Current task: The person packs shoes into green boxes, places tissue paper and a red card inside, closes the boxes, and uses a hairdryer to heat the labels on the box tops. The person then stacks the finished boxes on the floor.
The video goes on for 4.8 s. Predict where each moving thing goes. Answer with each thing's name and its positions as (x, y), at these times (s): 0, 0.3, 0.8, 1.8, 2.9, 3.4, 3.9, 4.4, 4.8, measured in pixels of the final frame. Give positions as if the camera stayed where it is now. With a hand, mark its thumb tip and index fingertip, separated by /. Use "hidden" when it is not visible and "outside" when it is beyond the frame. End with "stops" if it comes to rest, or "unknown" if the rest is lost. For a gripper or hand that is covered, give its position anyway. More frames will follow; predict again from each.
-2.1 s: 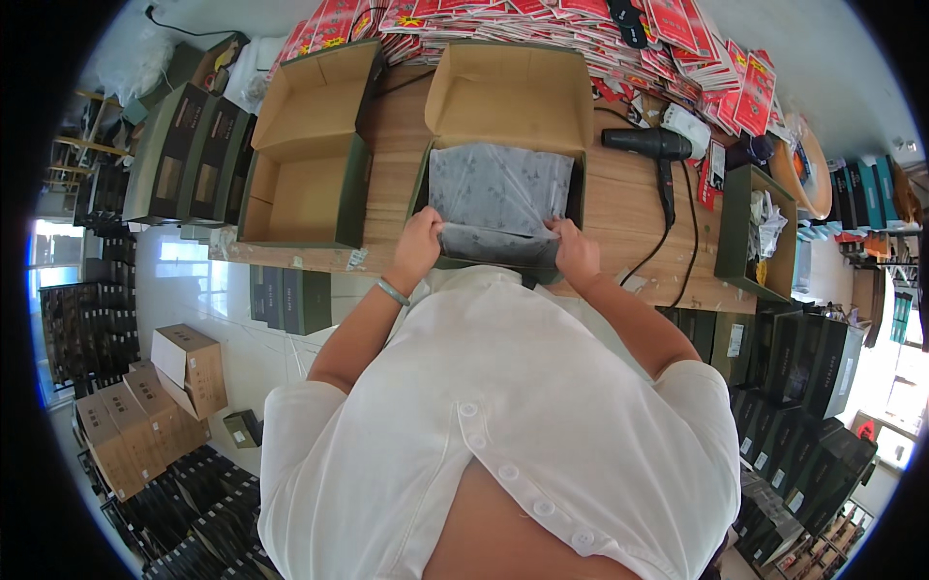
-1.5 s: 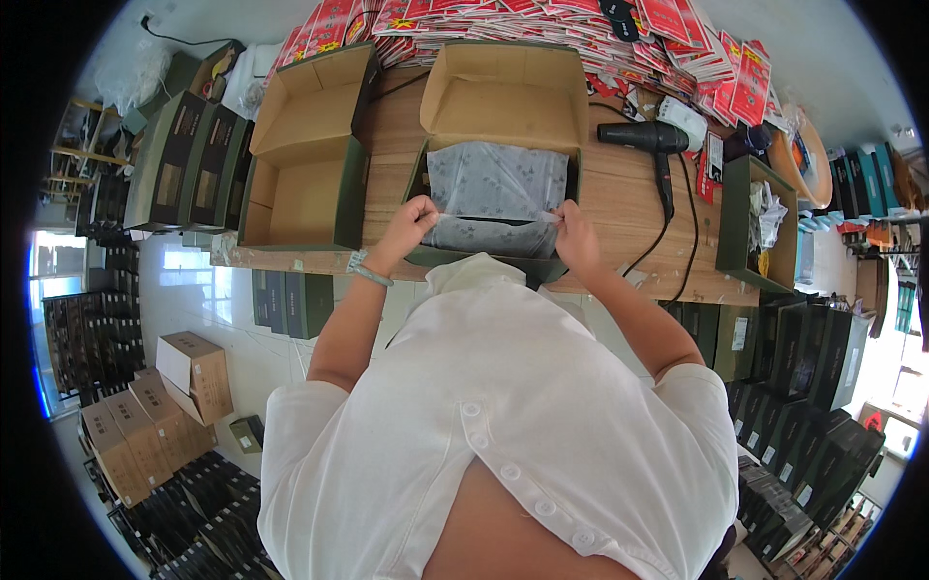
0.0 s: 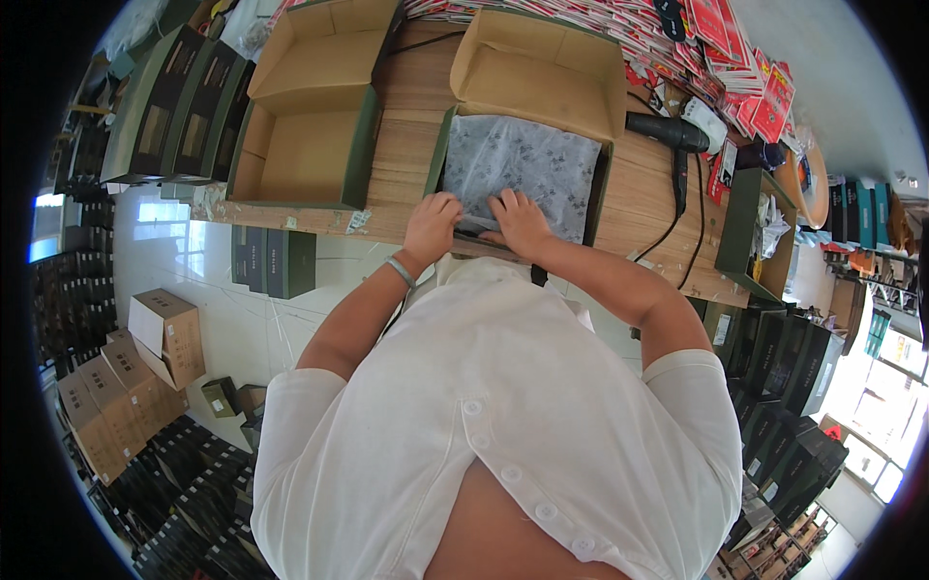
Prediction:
left hand: (458, 217)/(458, 212) (460, 225)/(459, 218) (476, 229)/(479, 211) (472, 228)/(483, 219) (474, 226)/(476, 220) (470, 225)/(477, 223) (440, 213)/(427, 186) (431, 223)/(420, 196) (438, 224)/(419, 200)
right hand: (488, 237)/(493, 203) (497, 230)/(497, 211) (500, 232)/(504, 225) (493, 249)/(487, 232) (494, 239)/(502, 195) (486, 228)/(490, 200) (492, 218)/(496, 217) (513, 195)/(520, 196) (543, 141)/(558, 144)

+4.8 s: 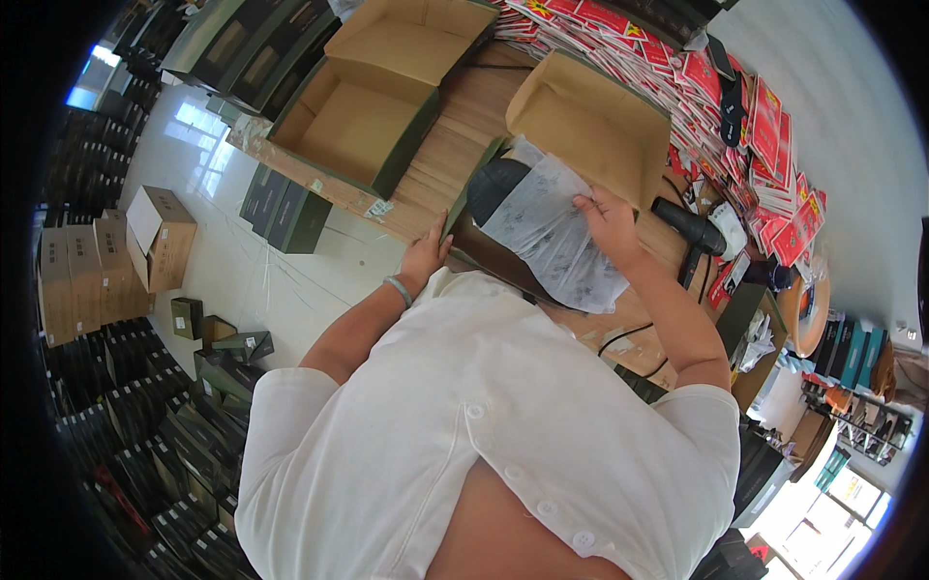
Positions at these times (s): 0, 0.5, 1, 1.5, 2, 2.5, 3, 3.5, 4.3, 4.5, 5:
black shoes wrapped in patterned tissue paper: (549, 226) (550, 172) (337, 123) (329, 99) (363, 103) (366, 114) (346, 106) (358, 115) hidden hidden hidden
green shoebox with mountain print: (372, 96) (372, 96) (372, 96) (372, 96) (372, 96) (372, 96) (372, 96) (383, 81) (371, 117) (372, 117) (365, 112)
left hand: (451, 239)/(442, 211) (452, 234)/(426, 205) (317, 159)/(367, 143) (304, 139)/(347, 125) (350, 150)/(379, 150) (364, 152)/(384, 161) (321, 132)/(326, 110) (326, 135)/(329, 111) (268, 120)/(294, 127) (301, 129)/(304, 126) (296, 130)/(310, 135)
right hand: (575, 200)/(586, 207) (595, 135)/(608, 143) (328, 93)/(354, 97) (293, 107)/(304, 105) (315, 136)/(324, 130) (326, 143)/(336, 143) (364, 144)/(376, 116) (418, 116)/(438, 101) (447, 125)/(464, 127) (412, 149)/(443, 156) (361, 134)/(403, 127)

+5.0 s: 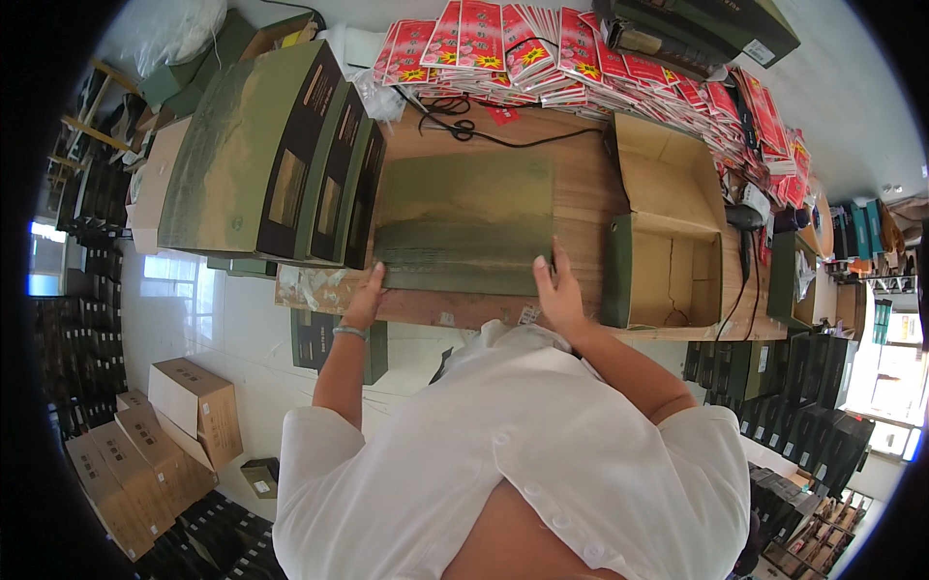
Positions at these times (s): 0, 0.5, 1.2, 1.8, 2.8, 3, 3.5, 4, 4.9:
green shoebox with mountain print: (464, 225) (370, 195) (378, 209) stops
green shoebox with white labels: (665, 231) (665, 231) (664, 240) (649, 265) (658, 219) (708, 245) (761, 268) (751, 259) (761, 268)
black hairdryer: (743, 217) (743, 217) (743, 217) (743, 217) (743, 217) (743, 217) (722, 214) (743, 231) (766, 252)
left hand: (378, 266)/(384, 264) (425, 319)/(430, 317) (588, 311)/(566, 286) (534, 279)/(526, 280) (596, 202)/(550, 158) (630, 249)/(628, 198) (672, 319)/(701, 243) (671, 289)/(697, 236) (695, 276)/(708, 238)
right hand: (535, 263)/(553, 239) (359, 296)/(341, 262) (698, 203)/(698, 210) (711, 275)/(724, 261) (726, 278)/(733, 275) (739, 266)/(760, 267) (720, 246)/(722, 245) (742, 262)/(738, 267) (767, 299)/(769, 276)

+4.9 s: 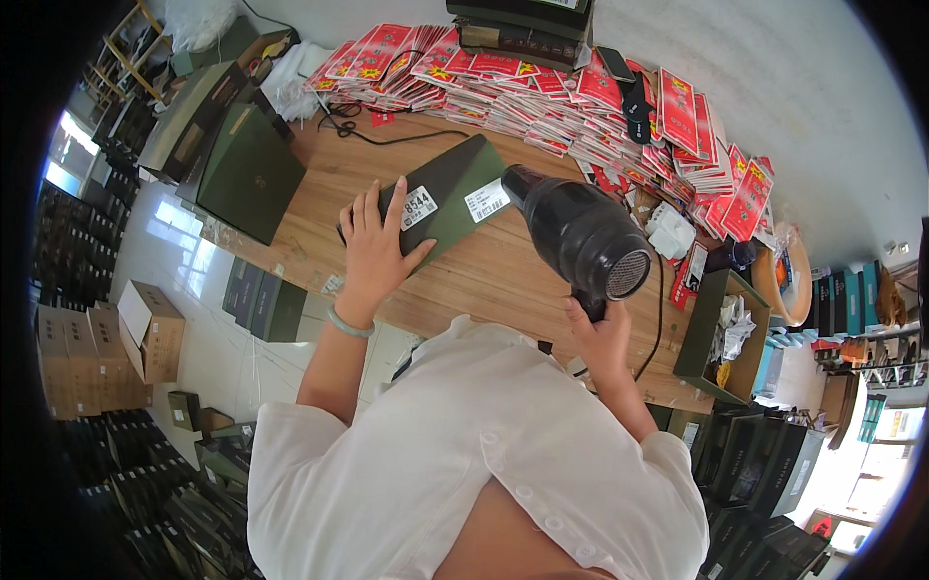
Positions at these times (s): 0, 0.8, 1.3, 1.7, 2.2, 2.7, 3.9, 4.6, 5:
black hairdryer: (581, 236) (583, 242) (581, 251) (573, 247) (583, 244) (573, 227) (579, 214) (581, 217) (579, 237)
left hand: (426, 241)/(399, 181) (421, 231)/(382, 174) (409, 214)/(373, 167) (403, 210)/(370, 167) (399, 205)/(369, 164) stops
right hand: (565, 299)/(588, 272) (563, 305)/(583, 286) (566, 309)/(585, 293) (557, 310)/(579, 288) (564, 300)/(585, 277) (557, 291)/(577, 273) (560, 278)/(586, 254) (564, 280)/(586, 260) (562, 297)/(583, 278)

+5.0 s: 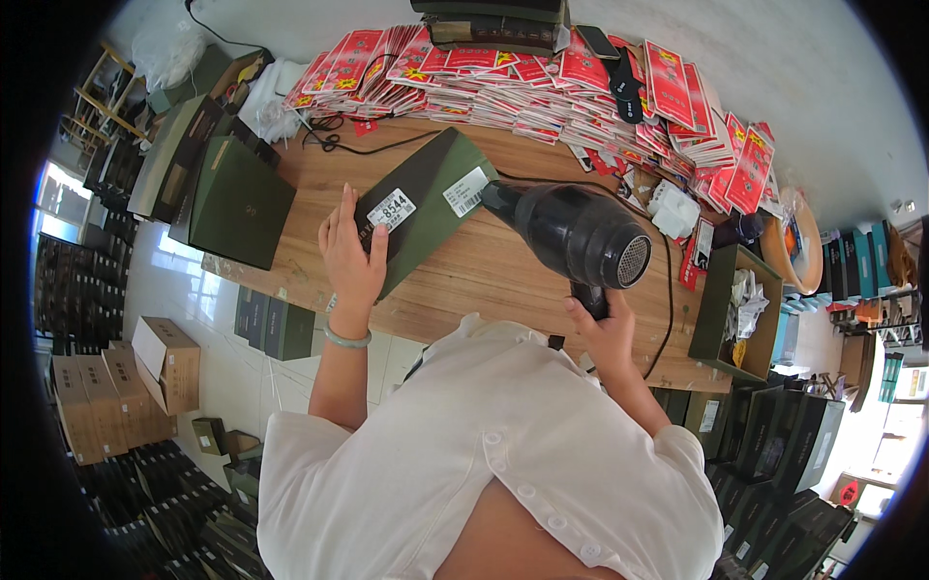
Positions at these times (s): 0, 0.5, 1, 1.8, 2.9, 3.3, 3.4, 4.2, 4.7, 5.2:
black hairdryer: (576, 233) (566, 236) (565, 231) (555, 222) (558, 237) (563, 240) (563, 249) (571, 229) (561, 205) (564, 215)
right hand: (563, 299)/(585, 276) (559, 305)/(578, 280) (551, 302)/(575, 277) (545, 295)/(568, 268) (549, 302)/(568, 281) (557, 308)/(574, 288) (558, 310)/(576, 290) (560, 297)/(581, 272) (553, 281)/(571, 262) (552, 289)/(574, 259)

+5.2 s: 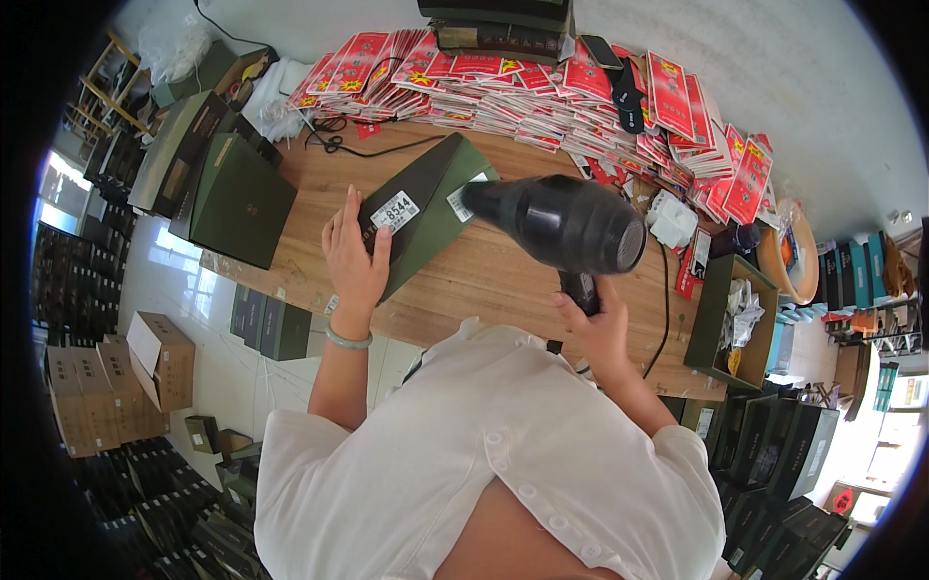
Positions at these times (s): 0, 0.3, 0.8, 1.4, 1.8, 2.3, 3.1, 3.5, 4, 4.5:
green shoebox with white labels: (425, 208) (424, 207) (425, 206) (425, 208) (461, 253) (459, 250) (459, 249) (460, 251) (451, 246) (449, 248)
black hairdryer: (566, 223) (567, 240) (567, 233) (630, 245) (625, 249) stops
right hand: (552, 296)/(574, 267) (557, 305)/(575, 279) (560, 299)/(579, 277) (629, 265)/(621, 280) (608, 273)/(630, 263) (535, 237)/(539, 224) (532, 238)/(525, 227) (535, 242)/(533, 231) (504, 237)/(508, 218) (511, 250)/(509, 220)

